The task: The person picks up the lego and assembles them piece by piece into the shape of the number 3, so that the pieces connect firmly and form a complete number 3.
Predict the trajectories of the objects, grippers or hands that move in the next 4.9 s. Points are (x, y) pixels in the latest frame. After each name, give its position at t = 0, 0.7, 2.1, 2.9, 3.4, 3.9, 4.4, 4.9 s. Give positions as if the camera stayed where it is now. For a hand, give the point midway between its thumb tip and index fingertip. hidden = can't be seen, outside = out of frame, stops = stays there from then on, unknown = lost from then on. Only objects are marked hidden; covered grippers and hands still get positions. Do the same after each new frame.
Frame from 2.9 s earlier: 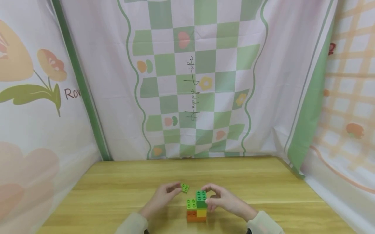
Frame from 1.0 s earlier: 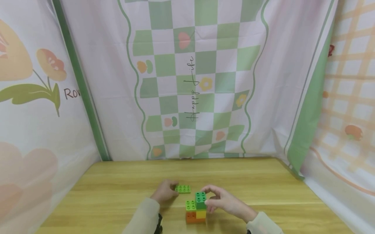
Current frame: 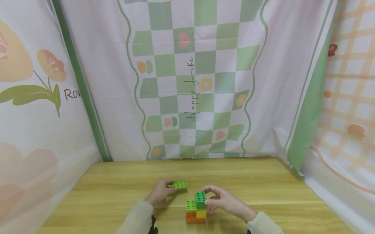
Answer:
light green flat plate: (180, 185) (180, 184) (189, 185) (194, 191) (195, 194) stops
left hand: (184, 186) (184, 186) (192, 186) (197, 191) (198, 194) (201, 196) stops

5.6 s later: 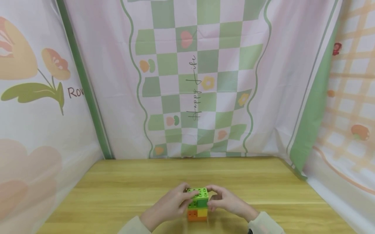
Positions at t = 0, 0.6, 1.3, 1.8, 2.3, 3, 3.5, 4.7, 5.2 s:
dark green square brick: (202, 203) (202, 203) (202, 203) (202, 203) (202, 203) (202, 203) (202, 203) (201, 195) (200, 189)
light green flat plate: (199, 193) (199, 193) (198, 192) (198, 192) (198, 193) (197, 193) (197, 193) (196, 186) (195, 181)
left hand: (204, 197) (203, 197) (203, 197) (203, 197) (204, 196) (195, 192) (197, 200) (197, 200) (196, 195)
right hand: (212, 198) (212, 197) (212, 197) (212, 197) (212, 197) (212, 197) (212, 197) (212, 189) (212, 186)

